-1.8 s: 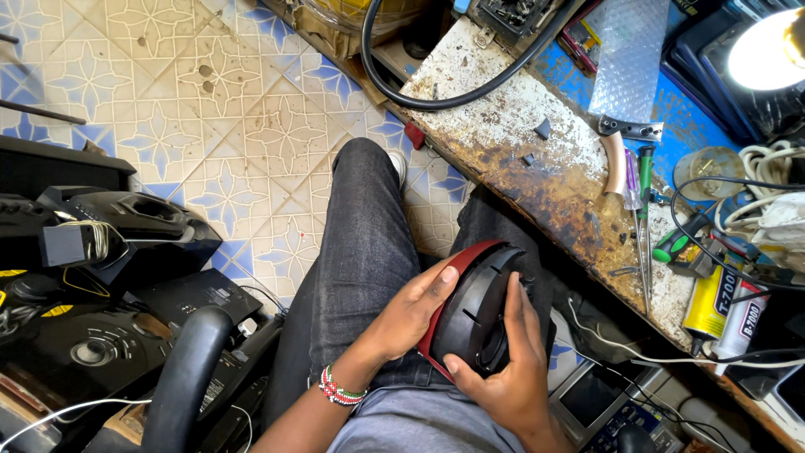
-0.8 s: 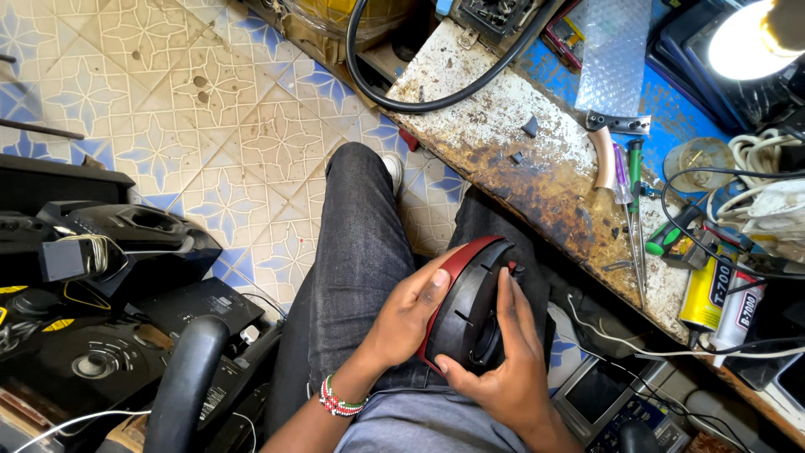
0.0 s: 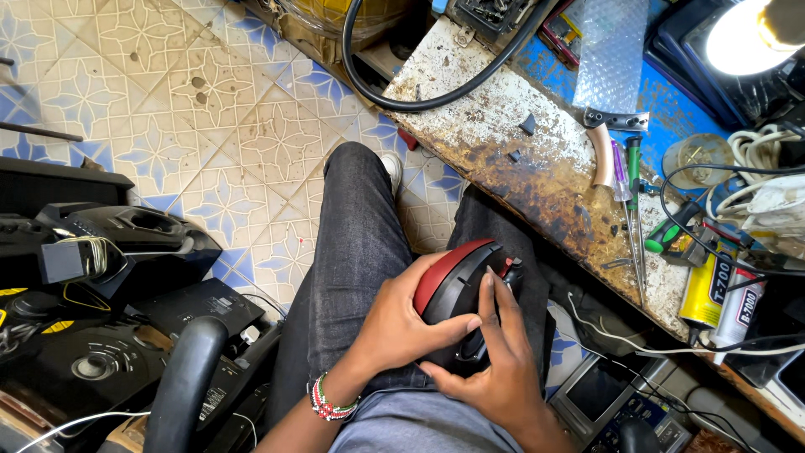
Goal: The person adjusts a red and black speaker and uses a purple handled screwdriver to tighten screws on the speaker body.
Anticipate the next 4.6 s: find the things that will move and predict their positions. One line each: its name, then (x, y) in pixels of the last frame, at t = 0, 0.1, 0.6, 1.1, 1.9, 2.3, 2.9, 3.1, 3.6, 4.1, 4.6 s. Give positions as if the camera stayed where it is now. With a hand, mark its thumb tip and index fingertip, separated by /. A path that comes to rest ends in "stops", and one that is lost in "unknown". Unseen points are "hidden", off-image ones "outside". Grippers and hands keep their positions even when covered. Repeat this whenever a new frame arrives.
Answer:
red and black round speaker: (465, 302) (467, 302) (467, 300) (459, 305) (463, 324) (460, 320) (457, 347) (457, 345) (465, 314) (454, 347) (456, 343)
left hand: (477, 321)/(461, 254) (481, 326)/(464, 254) (475, 313)/(465, 253) (466, 310)/(453, 262) (471, 319)/(467, 295) (466, 314)/(464, 294) (425, 324)/(444, 306) (422, 320)/(443, 306) (409, 295)/(422, 286) (432, 313)/(458, 265) (418, 272)/(459, 264)
right hand: (425, 367)/(485, 282) (427, 364)/(494, 281) (431, 360)/(498, 278) (415, 372)/(475, 285) (416, 385)/(457, 333) (416, 384)/(453, 326) (531, 332)/(504, 289) (528, 322)/(504, 290) (487, 324)/(522, 275) (487, 335)/(490, 278) (490, 334)/(498, 280)

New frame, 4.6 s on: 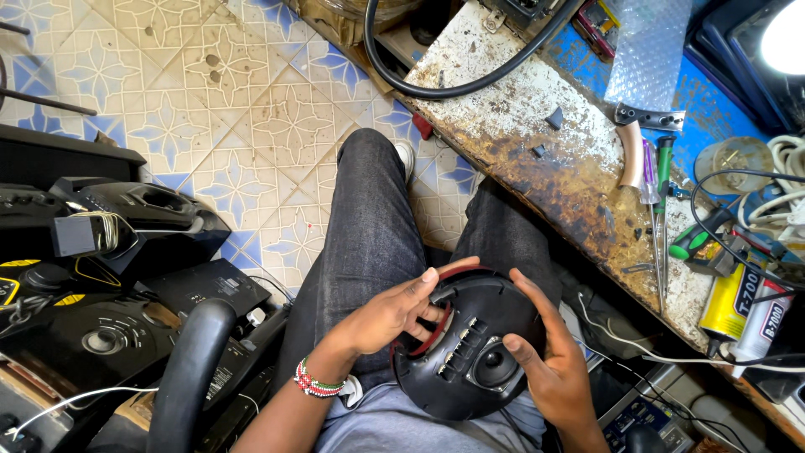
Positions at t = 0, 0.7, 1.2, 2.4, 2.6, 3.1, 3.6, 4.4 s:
red and black round speaker: (472, 344) (474, 340) (480, 346) (498, 348) (487, 350) (481, 342) (485, 324) (488, 324)
left hand: (436, 269)/(478, 262) (446, 267)/(490, 266) (485, 317)/(497, 278) (478, 389)/(496, 319) (462, 386)/(486, 319) (476, 346)/(499, 303) (481, 316)/(498, 286) (483, 346)/(491, 281)
right hand: (507, 336)/(517, 281) (508, 330)/(522, 276) (514, 342)/(524, 286) (564, 396)/(536, 297) (539, 402)/(529, 307) (506, 389)/(506, 304) (512, 351)/(517, 317) (522, 359)/(518, 275)

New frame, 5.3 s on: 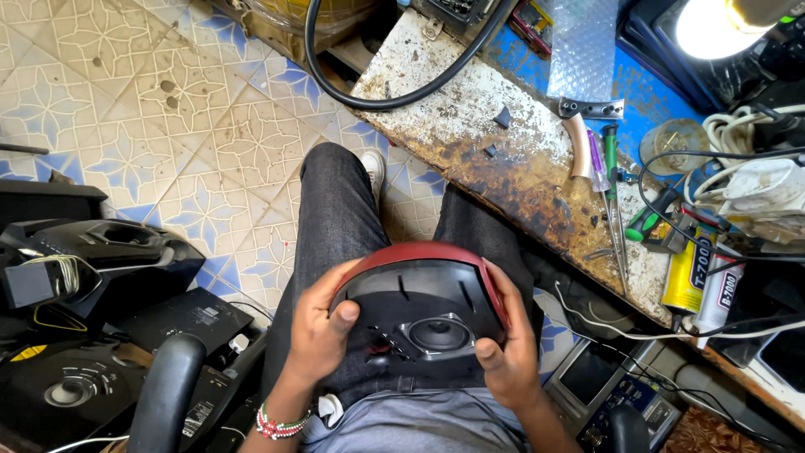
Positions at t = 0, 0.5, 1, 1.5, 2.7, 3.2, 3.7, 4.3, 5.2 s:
red and black round speaker: (418, 308) (435, 343) (447, 347) (437, 329) (432, 316) (434, 315) (440, 313) (442, 310) (451, 314)
left hand: (353, 310)/(375, 265) (417, 393)/(419, 285) (442, 362)/(435, 286) (396, 322)/(403, 264) (391, 325)/(391, 267) (417, 338)/(389, 260) (365, 291)/(387, 256) (374, 284)/(393, 253) (380, 279)/(398, 249)
right hand: (485, 345)/(487, 265) (475, 379)/(468, 284) (507, 350)/(487, 265) (486, 336)/(492, 270) (463, 309)/(485, 262) (469, 303)/(483, 270) (474, 304)/(492, 271) (484, 296)/(501, 261) (490, 296)/(497, 268)

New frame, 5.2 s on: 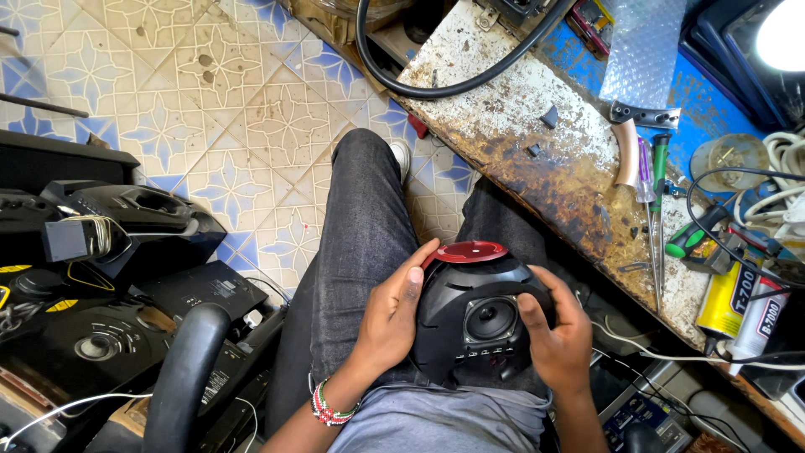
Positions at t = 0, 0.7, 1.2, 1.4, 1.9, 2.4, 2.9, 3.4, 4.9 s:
red and black round speaker: (482, 313) (488, 318) (480, 312) (479, 313) (478, 310) (479, 308) (480, 303) (479, 301) (457, 271)
left hand: (417, 271)/(434, 243) (418, 266)/(442, 239) (410, 266)/(449, 242) (417, 266)/(451, 241) (429, 272)/(459, 247) (442, 279)/(464, 252) (475, 327)/(461, 249) (477, 335)/(459, 247) (414, 254)/(408, 208)
right hand: (522, 299)/(529, 271) (548, 304)/(544, 277) (528, 288)/(534, 266) (527, 294)/(531, 268) (528, 299)/(536, 265) (534, 297)/(541, 263) (534, 294)/(537, 260) (538, 289)/(537, 259) (496, 311)/(544, 257)

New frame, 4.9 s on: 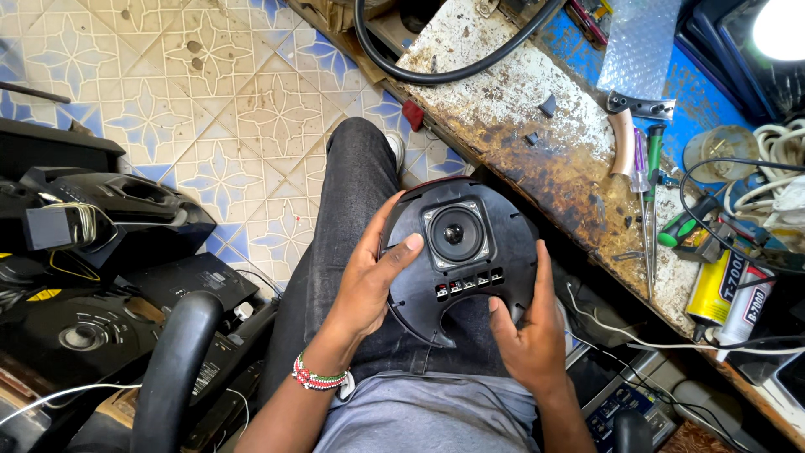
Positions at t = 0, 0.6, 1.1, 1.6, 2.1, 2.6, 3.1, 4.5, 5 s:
red and black round speaker: (458, 259) (463, 241) (475, 238) (472, 227) (471, 324) (453, 310) stops
left hand: (417, 241)/(409, 195) (417, 226)/(403, 185) (434, 232)/(411, 187) (423, 263)/(389, 197) (368, 263)/(429, 250) (435, 289)/(413, 274) (421, 273)/(433, 247) (423, 267)/(435, 245) (424, 301)/(434, 244)
right hand: (496, 300)/(544, 246) (438, 342)/(466, 303) (453, 327)/(458, 318) (484, 316)/(491, 267) (555, 320)/(522, 272) (501, 299)/(502, 255) (481, 300)/(509, 255) (484, 305)/(514, 256) (507, 304)/(512, 264)

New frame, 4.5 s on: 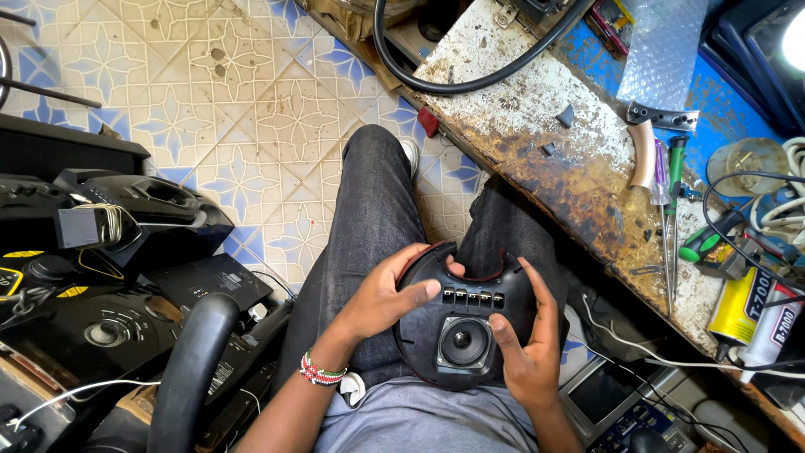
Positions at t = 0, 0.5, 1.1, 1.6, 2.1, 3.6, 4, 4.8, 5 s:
red and black round speaker: (464, 315) (464, 319) (467, 311) (467, 316) (466, 320) (462, 293) (470, 276) (495, 286) (494, 284)
left hand: (436, 275)/(448, 253) (437, 310)/(447, 252) (433, 304)/(438, 242) (439, 306)/(445, 253) (438, 298)/(444, 255) (423, 277)/(430, 232) (431, 249)/(432, 212) (455, 262)/(455, 216) (453, 259)/(453, 217)
right hand: (497, 315)/(528, 266) (520, 315)/(526, 274) (517, 310)/(535, 259) (505, 296)/(535, 279) (518, 290)/(535, 284) (515, 317)/(507, 275) (513, 319)/(508, 267) (542, 335)/(535, 288) (545, 335)/(538, 286)

